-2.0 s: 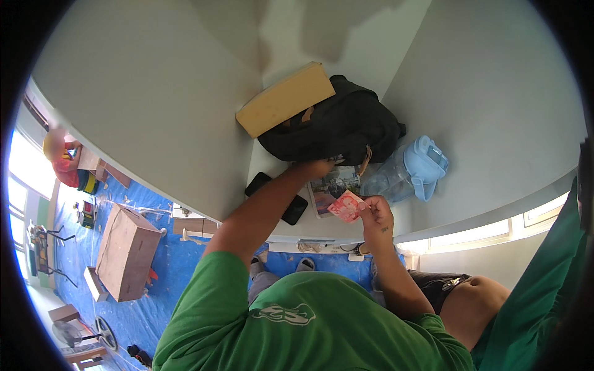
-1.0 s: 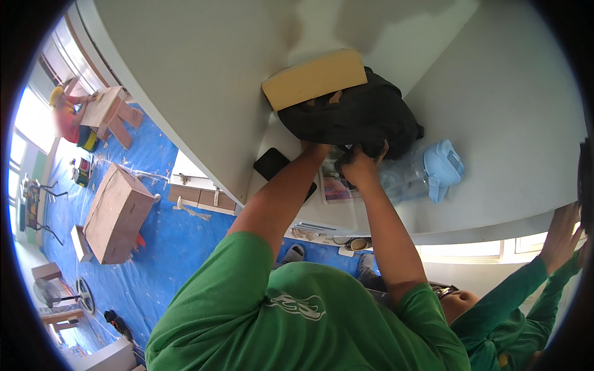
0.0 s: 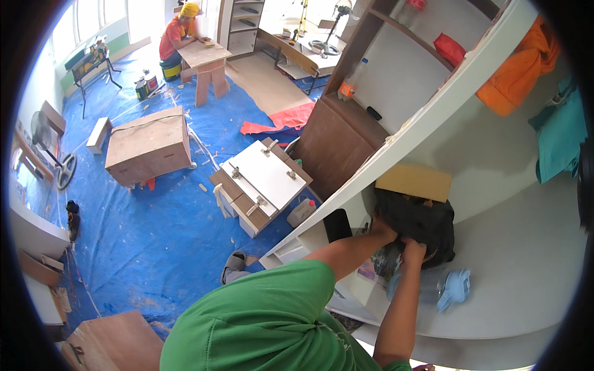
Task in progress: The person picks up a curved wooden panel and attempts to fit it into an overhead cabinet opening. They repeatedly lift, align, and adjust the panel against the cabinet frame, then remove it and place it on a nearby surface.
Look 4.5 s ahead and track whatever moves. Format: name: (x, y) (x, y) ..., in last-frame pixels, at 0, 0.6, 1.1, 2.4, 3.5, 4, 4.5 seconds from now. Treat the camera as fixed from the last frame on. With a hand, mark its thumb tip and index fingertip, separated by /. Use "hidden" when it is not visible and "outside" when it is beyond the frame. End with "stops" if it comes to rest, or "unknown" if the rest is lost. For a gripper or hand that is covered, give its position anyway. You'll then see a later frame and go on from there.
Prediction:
red banknote: hidden (391, 269) (259, 256) (127, 103) (194, 52) (180, 48) (166, 51)
black backpack: (416, 223) (404, 237) stops
left hand: (402, 220)/(400, 203) (387, 269)/(391, 261) (251, 259)/(260, 254) (123, 104)/(124, 106) (126, 150)/(126, 156) (120, 175)/(123, 178) (134, 52)/(137, 59)
right hand: (406, 237)/(409, 234) (397, 254)/(391, 253) (276, 246)/(273, 242) (139, 93)/(141, 98) (199, 54)/(199, 55) (185, 50)/(185, 50) (170, 53)/(172, 53)

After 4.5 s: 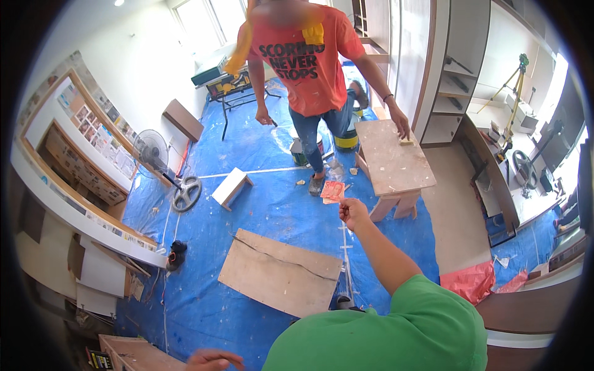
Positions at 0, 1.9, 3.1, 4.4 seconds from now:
left hand: (227, 362)/(238, 360) outside outside (164, 358)/(169, 357)
right hand: (342, 200)/(345, 202) (364, 279)/(367, 280) (251, 298)/(252, 299) (185, 283)/(187, 281)

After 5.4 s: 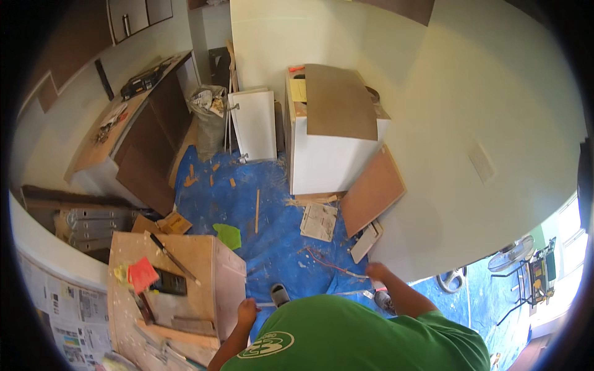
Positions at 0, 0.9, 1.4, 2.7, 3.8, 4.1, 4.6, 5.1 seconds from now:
left hand: (255, 302)/(256, 309) (266, 153)/(270, 160) (257, 33)/(260, 40) (284, 37)/(285, 41) (281, 10)/(277, 9) (281, 9)/(278, 9) (281, 9)/(279, 9) (277, 12)/(276, 12)
right hand: (368, 275)/(369, 276) (336, 198)/(337, 201) (321, 217)/(320, 221) (271, 182)/(269, 187) (263, 175)/(262, 179) (243, 184)/(245, 187) (259, 177)/(257, 181) (231, 177)/(229, 182)

